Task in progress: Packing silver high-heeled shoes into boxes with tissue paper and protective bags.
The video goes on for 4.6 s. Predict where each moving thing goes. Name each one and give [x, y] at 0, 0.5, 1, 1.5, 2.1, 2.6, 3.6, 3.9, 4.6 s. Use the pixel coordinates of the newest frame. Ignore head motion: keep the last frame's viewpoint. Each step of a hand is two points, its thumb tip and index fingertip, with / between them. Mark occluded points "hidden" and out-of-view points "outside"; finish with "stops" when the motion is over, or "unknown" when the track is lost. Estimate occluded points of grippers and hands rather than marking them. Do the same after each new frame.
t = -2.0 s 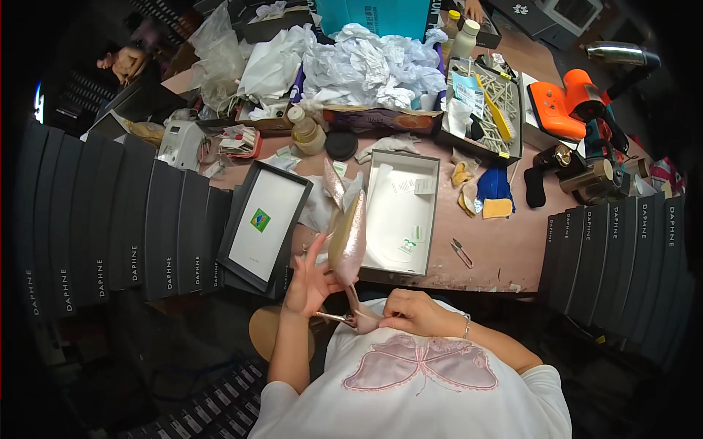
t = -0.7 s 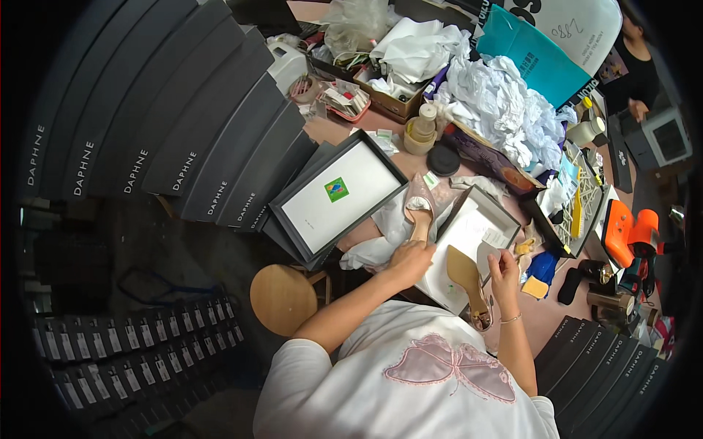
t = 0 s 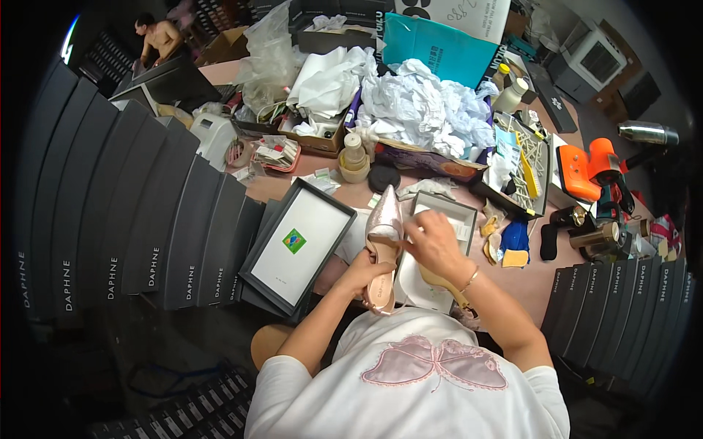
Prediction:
silver-pink high-heeled shoe: [447, 288] [447, 288] [447, 288] [447, 288] [447, 288] [447, 288] [450, 273] [434, 266] [431, 266]
silver-pink high-heeled shoe: [383, 247] [395, 265] [417, 263] [393, 275] [420, 271] [420, 283] [371, 251] stops
crumpled tissue wad: [402, 233] [448, 235] [456, 252] [438, 233] [431, 265] [418, 274] [367, 242] stops
white toe insert: hidden hidden [414, 274] [386, 264] [411, 260] hidden hidden hidden hidden
left hand: [393, 265]/[392, 254] [391, 274]/[404, 264] [394, 260]/[417, 256] [394, 272]/[405, 273] [406, 261]/[428, 268] [405, 272]/[427, 283] [393, 273]/[391, 261] [418, 277]/[422, 270] [421, 270]/[424, 273]
right hand: [405, 244]/[406, 226] [453, 250]/[455, 235] [428, 297]/[428, 285] [441, 239]/[442, 227] [428, 280]/[436, 252] [419, 289]/[428, 281] [455, 324]/[469, 299] [426, 332]/[422, 322] [477, 294]/[480, 287]

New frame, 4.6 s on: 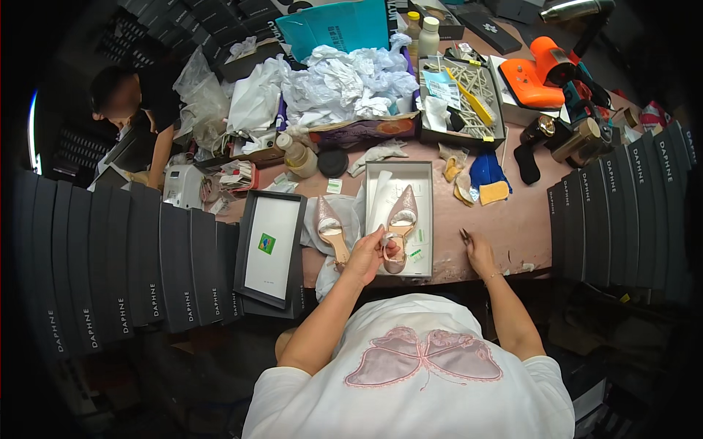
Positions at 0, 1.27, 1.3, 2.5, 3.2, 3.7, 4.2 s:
pink thread snips: [466, 238] [395, 245] [395, 245] [402, 250] [400, 249] [400, 248] [397, 243]
right hand: [468, 241]/[470, 234] [401, 256]/[401, 239] [401, 256]/[401, 239] [407, 261]/[408, 245] [406, 261]/[408, 246] [402, 258]/[406, 241] [400, 250]/[402, 237]

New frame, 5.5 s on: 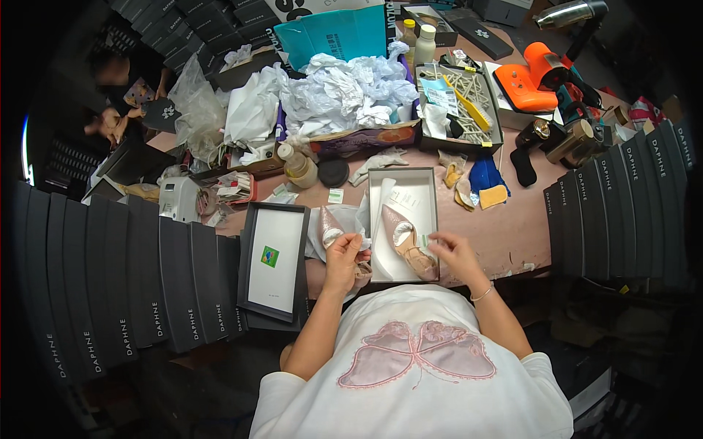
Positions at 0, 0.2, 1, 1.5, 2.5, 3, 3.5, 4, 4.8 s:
silver-pink high-heeled shoe: [405, 241] [405, 241] [405, 241] [404, 240] [443, 217] [404, 249] [364, 251] [395, 250] [409, 267]
pink thread snips: [432, 241] [467, 217] [464, 225] stops
white protective shoe bag: [335, 290] [335, 290] [335, 290] [335, 290] [293, 242] [359, 201] [321, 224] [355, 202] [373, 220]
left hand: [357, 236]/[362, 238] [375, 252]/[378, 252] [429, 319]/[431, 313] [390, 281]/[394, 266] [264, 236]/[265, 228] [350, 223]/[353, 207] [330, 261]/[327, 248] [366, 272]/[328, 246] [319, 234]/[316, 226]
right hand: [430, 249]/[433, 244] [461, 226]/[471, 212] [466, 294]/[475, 261] [445, 300]/[448, 284] [458, 273]/[447, 255] [440, 284]/[404, 250] [389, 300]/[368, 256] [417, 294]/[400, 261] [430, 293]/[412, 268]

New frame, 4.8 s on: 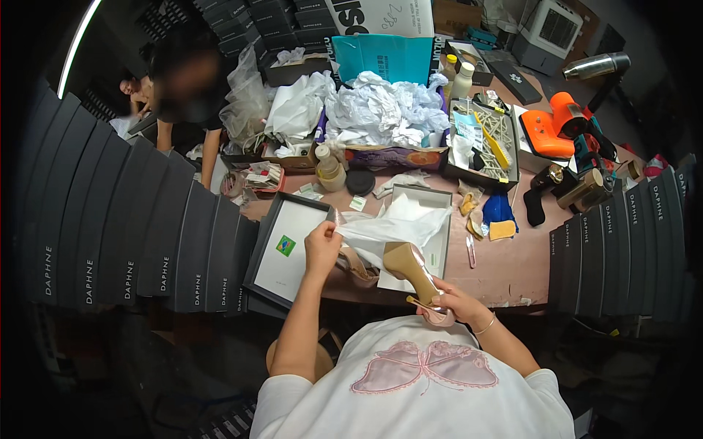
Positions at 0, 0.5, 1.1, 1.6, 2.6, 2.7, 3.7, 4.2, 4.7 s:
silver-pink high-heeled shoe: [415, 277] [434, 290] [431, 246] [429, 275] [486, 285] [502, 292] hidden hidden hidden
silver-pink high-heeled shoe: [355, 261] [355, 261] [355, 261] [355, 261] [355, 261] [355, 261] [355, 261] [355, 261] [293, 232]
white protective shoe bag: [390, 228] [411, 244] [420, 232] [420, 273] [485, 283] [501, 291] [395, 271] [391, 266] [392, 245]
white tissue paper sheet: [411, 215] [411, 215] [411, 215] [411, 215] [411, 215] [419, 234] [419, 226] [411, 232] [416, 242]
left hand: [339, 231]/[338, 224] [402, 270]/[416, 256] [433, 314]/[450, 302] [387, 278]/[391, 265] [429, 313]/[439, 293] [408, 264]/[428, 250] [416, 229]/[423, 224] [394, 242]/[400, 236] [358, 267]/[363, 261]
right hand: [431, 301]/[418, 277] [447, 315]/[424, 283] [431, 260]/[422, 245] [445, 284]/[449, 234] [487, 292]/[482, 276] [507, 298]/[498, 282] [395, 278]/[408, 262] [404, 287]/[414, 268] [365, 306]/[362, 264]

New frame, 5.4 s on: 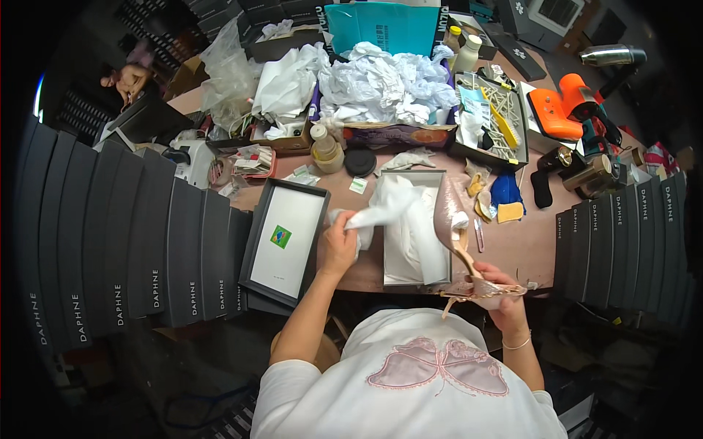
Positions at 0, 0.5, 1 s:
silver-pink high-heeled shoe: [459, 244] [480, 251] [438, 297]
left hand: [357, 225]/[358, 215] [377, 222]/[343, 190] [348, 218]/[342, 215]
right hand: [504, 299]/[482, 275] [526, 289]/[497, 265] [517, 294]/[464, 294]

